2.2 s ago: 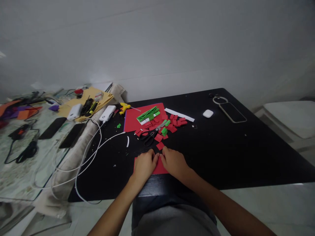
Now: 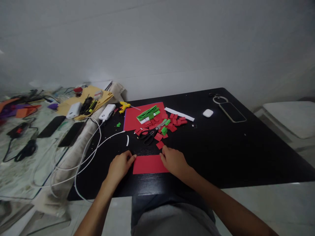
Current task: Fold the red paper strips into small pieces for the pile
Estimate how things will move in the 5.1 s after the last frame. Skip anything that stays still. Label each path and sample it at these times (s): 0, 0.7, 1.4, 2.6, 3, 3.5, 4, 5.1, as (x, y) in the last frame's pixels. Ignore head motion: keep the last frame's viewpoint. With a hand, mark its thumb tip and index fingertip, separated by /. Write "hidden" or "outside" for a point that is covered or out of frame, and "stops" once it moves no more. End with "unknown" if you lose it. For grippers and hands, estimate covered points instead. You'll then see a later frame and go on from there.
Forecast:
left hand: (135, 155)/(132, 162) (150, 154)/(147, 161) (151, 154)/(148, 158) (145, 152)/(141, 157) (145, 153)/(141, 157) (145, 152)/(141, 156) (145, 152)/(142, 156) (146, 154)/(143, 159)
right hand: (162, 154)/(163, 154) (162, 153)/(163, 154) (162, 153)/(163, 154) (160, 154)/(163, 154) (165, 153)/(167, 157) (179, 153)/(181, 157) (178, 152)/(181, 157) (165, 157)/(166, 160)

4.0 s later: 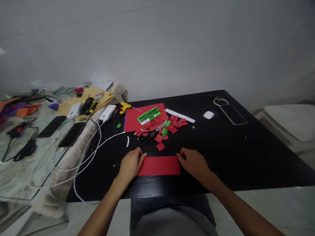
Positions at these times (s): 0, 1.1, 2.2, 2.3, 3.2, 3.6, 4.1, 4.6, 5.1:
folded red paper strip: (157, 166) (156, 167) (157, 167) (157, 166) (157, 164) (152, 167) (158, 143) (153, 138) (158, 153)
left hand: (145, 153)/(142, 157) (145, 156)/(142, 160) (141, 144)/(137, 150) (144, 136)/(140, 142) (145, 131)/(143, 137) (146, 131)/(144, 137) (138, 127)/(146, 129) (143, 130)/(145, 139) (156, 138)/(153, 145)
right hand: (178, 154)/(181, 159) (165, 159)/(166, 161) (173, 173)/(169, 160) (173, 173)/(168, 159) (173, 170)/(167, 159) (169, 166)/(166, 164) (158, 149)/(155, 139) (157, 150)/(157, 135) (159, 140)/(156, 139)

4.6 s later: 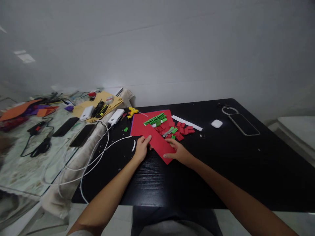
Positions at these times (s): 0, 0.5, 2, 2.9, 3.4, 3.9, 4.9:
folded red paper strip: (159, 144) (164, 159) (164, 162) (169, 170) (169, 170) (168, 169) (167, 166)
left hand: (150, 135)/(151, 144) (162, 144)/(159, 151) (159, 142)/(158, 148) (167, 148)/(162, 153) (166, 148)/(162, 152) (164, 146)/(162, 150) (155, 136)/(159, 143)
right hand: (163, 156)/(163, 141) (166, 146)/(162, 145) (166, 144)/(165, 146) (162, 155)/(160, 142) (163, 154)/(160, 141) (164, 153)/(161, 140) (165, 148)/(167, 150)

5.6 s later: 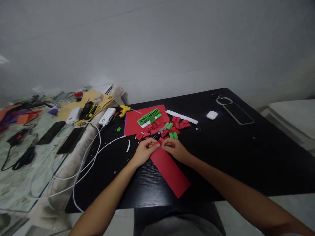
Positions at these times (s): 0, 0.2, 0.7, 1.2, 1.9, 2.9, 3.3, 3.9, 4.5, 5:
folded red paper strip: (168, 167) (166, 165) (146, 147) (149, 150) (167, 169) (147, 149) (164, 158) (167, 156) (167, 153) (167, 160)
left hand: (161, 145)/(159, 147) (158, 142)/(156, 144) (133, 129)/(133, 131) (138, 131)/(138, 133) (160, 146)/(158, 148) (133, 130)/(132, 132) (148, 136)/(149, 137) (149, 137)/(153, 137) (148, 136)/(148, 135) (153, 143)/(150, 150)
right hand: (161, 147)/(162, 148) (162, 149)/(163, 149) (161, 151)/(162, 151) (160, 150)/(161, 149) (161, 151)/(162, 151) (163, 152)/(165, 152) (159, 145)/(153, 154) (160, 145)/(152, 154) (162, 141)/(158, 140) (160, 153)/(157, 140)

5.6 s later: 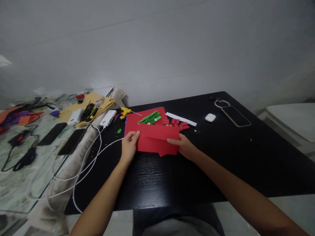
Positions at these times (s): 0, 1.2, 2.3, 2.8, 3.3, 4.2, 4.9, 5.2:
folded red paper strip: (157, 139) (157, 141) (168, 168) (161, 161) (149, 147) (146, 148) (156, 160) (163, 167)
left hand: (139, 132)/(139, 136) (141, 136)/(140, 134) (157, 146)/(156, 147) (151, 138)/(150, 143) (136, 130)/(136, 133) (135, 130)/(134, 133) (146, 136)/(146, 138) (155, 141)/(154, 144)
right hand: (168, 140)/(164, 133) (176, 130)/(169, 131) (157, 152)/(159, 156) (159, 149)/(163, 157) (162, 146)/(165, 150) (163, 151)/(164, 153) stops

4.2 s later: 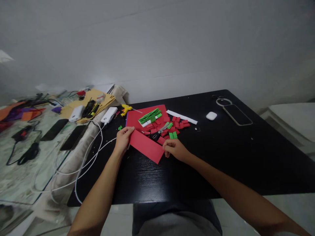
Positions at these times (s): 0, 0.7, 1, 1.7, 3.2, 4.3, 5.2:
folded red paper strip: (146, 146) (156, 157) (163, 164) (153, 152) (155, 143) (160, 146) (156, 147)
left hand: (135, 127)/(135, 130) (146, 134)/(146, 135) (155, 138)/(154, 142) (145, 134)/(140, 130) (143, 132)/(139, 131) (145, 144)/(143, 145) (144, 136)/(147, 144)
right hand: (163, 148)/(164, 150) (162, 151)/(162, 152) (161, 150)/(162, 151) (163, 149)/(164, 151) (165, 137)/(166, 137) (169, 134)/(171, 130) (169, 133)/(172, 129)

